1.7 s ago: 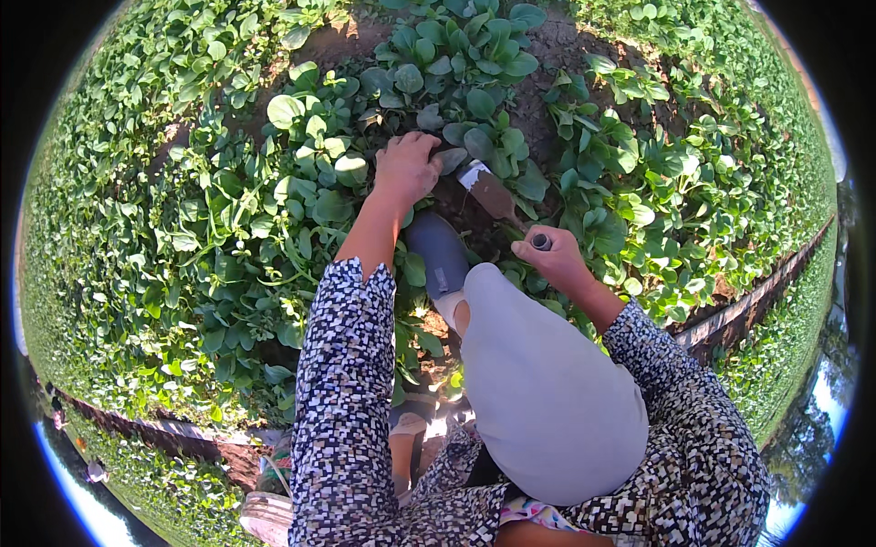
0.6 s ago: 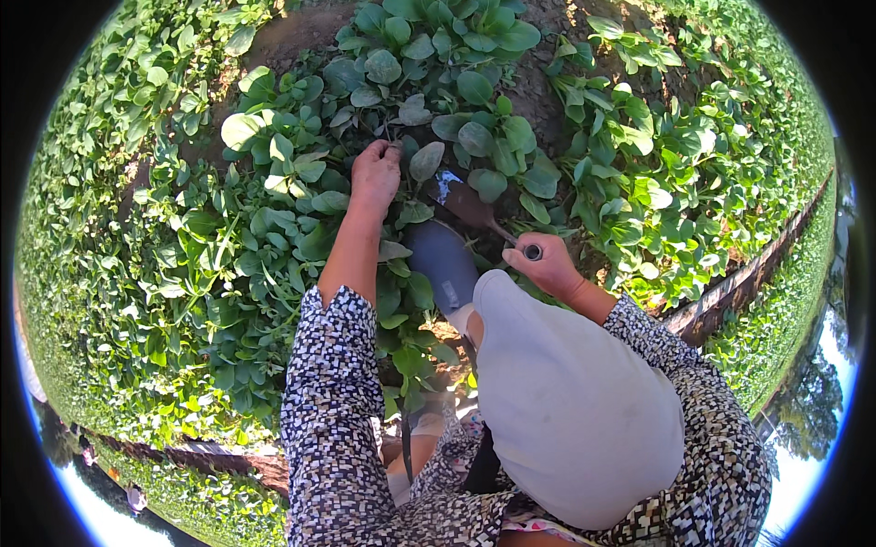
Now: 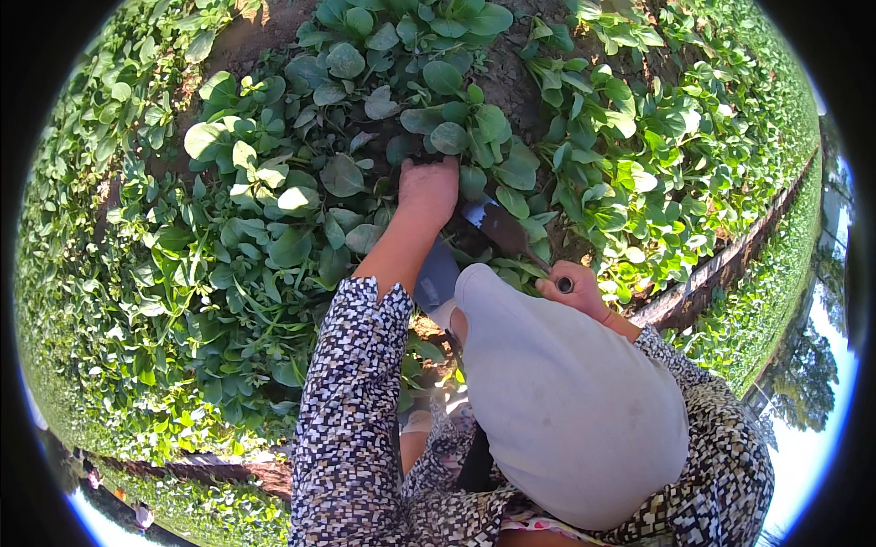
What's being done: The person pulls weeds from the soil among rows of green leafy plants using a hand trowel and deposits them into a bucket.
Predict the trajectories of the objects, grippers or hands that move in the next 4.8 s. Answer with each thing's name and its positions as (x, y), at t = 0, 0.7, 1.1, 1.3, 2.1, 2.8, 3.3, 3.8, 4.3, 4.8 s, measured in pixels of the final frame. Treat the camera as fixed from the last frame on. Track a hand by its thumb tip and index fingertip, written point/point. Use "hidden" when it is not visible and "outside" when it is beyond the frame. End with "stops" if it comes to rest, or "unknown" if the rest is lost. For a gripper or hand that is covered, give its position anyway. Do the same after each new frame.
metal hand trowel: (515, 241) (519, 235) (503, 151) (524, 144) (490, 178) (482, 154) (465, 159) (456, 171) (451, 169) (461, 170)
bunch of pulled weeds: (424, 159) (431, 177) (426, 128) (436, 132) (435, 108) (426, 116) (399, 113) (376, 118) (380, 141) (427, 68)
left hand: (446, 183)/(449, 168) (426, 158)/(425, 156) (444, 136)/(440, 130) (436, 141)/(430, 134) (445, 126)/(414, 96) (434, 117)/(425, 112) (414, 110)/(390, 105) (391, 111)/(377, 104) (388, 136)/(383, 124) (438, 80)/(427, 65)
right hand: (542, 284)/(555, 287) (544, 272)/(557, 279) (527, 190)/(542, 209) (542, 184)/(553, 205) (504, 218)/(517, 223) (491, 182)/(506, 188) (486, 199)/(504, 206) (480, 211)/(495, 215) (459, 197)/(475, 201) (472, 203)/(488, 208)

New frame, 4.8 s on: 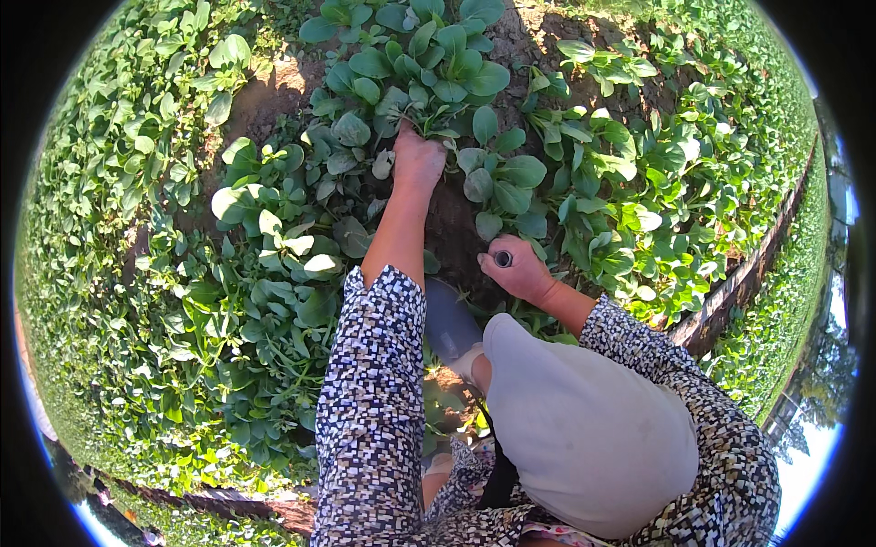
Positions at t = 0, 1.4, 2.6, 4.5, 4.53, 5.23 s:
metal hand trowel: (468, 228) (417, 233) (394, 230) (422, 235) (423, 237) (412, 234)
bunch of pulled weeds: (428, 129) (397, 279) (340, 166) (365, 217) (366, 218) (316, 203)
left hand: (439, 141)/(428, 125) (385, 301)/(382, 281) (340, 176)/(324, 166) (348, 231)/(334, 218) (348, 230)/(336, 217) (335, 209)/(315, 189)
right hand: (480, 259)/(496, 263) (450, 262)/(464, 262) (392, 234)/(402, 236) (456, 263)/(473, 260) (460, 265)/(476, 262) (442, 266)/(458, 267)

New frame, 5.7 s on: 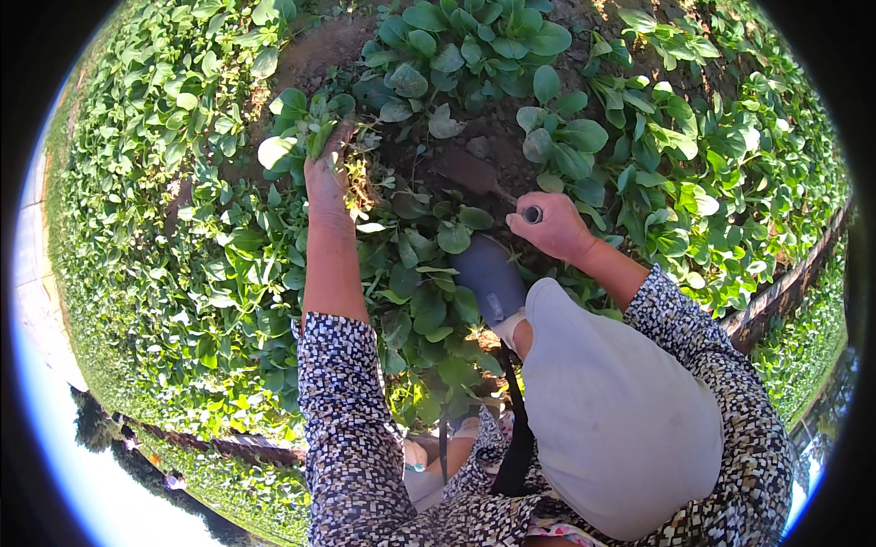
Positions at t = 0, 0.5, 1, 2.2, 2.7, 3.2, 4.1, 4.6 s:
metal hand trowel: (485, 182) (499, 208) (465, 202) (468, 197) (454, 203) (451, 214) (451, 215) (439, 214)
bunch of pulled weeds: (342, 153) (452, 250) (413, 184) (406, 217) (345, 255) (366, 222) (346, 195) (343, 185)
left hand: (341, 128)/(347, 121) (433, 264)/(435, 236) (404, 191)/(394, 180) (388, 231)/(383, 216) (324, 239)/(334, 228) (378, 240)/(360, 232) (344, 196)/(341, 185) (369, 182)/(353, 181)
right hand: (513, 219)/(530, 221) (537, 243)/(554, 238) (494, 227)/(510, 223) (512, 211)/(524, 202) (492, 230)/(505, 226) (471, 233)/(484, 228) (477, 240)/(492, 235) (468, 248)/(478, 246)

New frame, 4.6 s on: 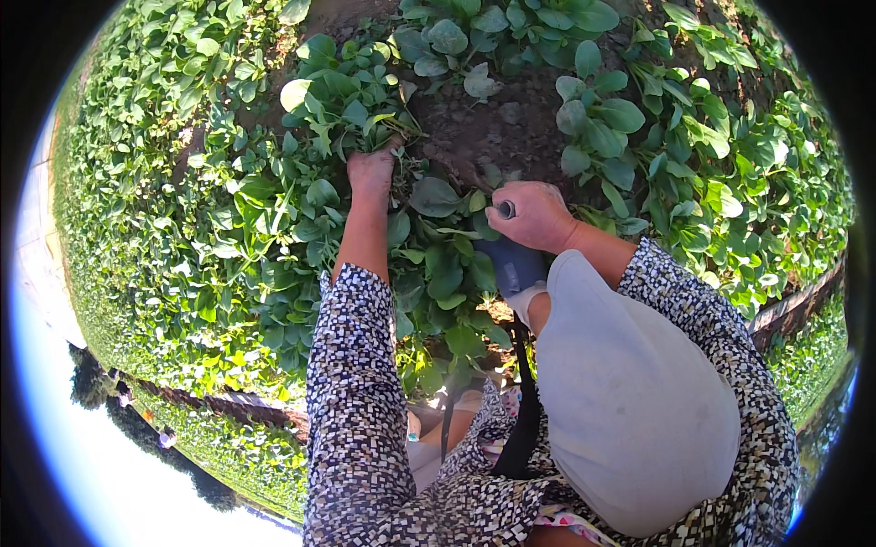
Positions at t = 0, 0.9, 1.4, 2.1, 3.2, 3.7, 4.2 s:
metal hand trowel: (468, 175) (492, 166) (495, 174) (486, 166) (509, 156) (582, 160) (717, 185)
bunch of pulled weeds: (370, 137) (335, 163) (395, 171) (389, 184) (298, 368) (317, 520) (354, 474)
left hand: (397, 137)/(380, 134) (352, 164)/(351, 159) (396, 197)/(389, 193) (397, 188)/(393, 179) (284, 370)/(295, 331) (327, 490)/(321, 493) (283, 446)/(264, 454)
right hand: (494, 213)/(504, 212) (529, 197)/(553, 203) (530, 204)/(548, 202) (519, 191)/(543, 185) (548, 187)/(569, 201) (612, 185)/(617, 195) (743, 125)/(731, 106)

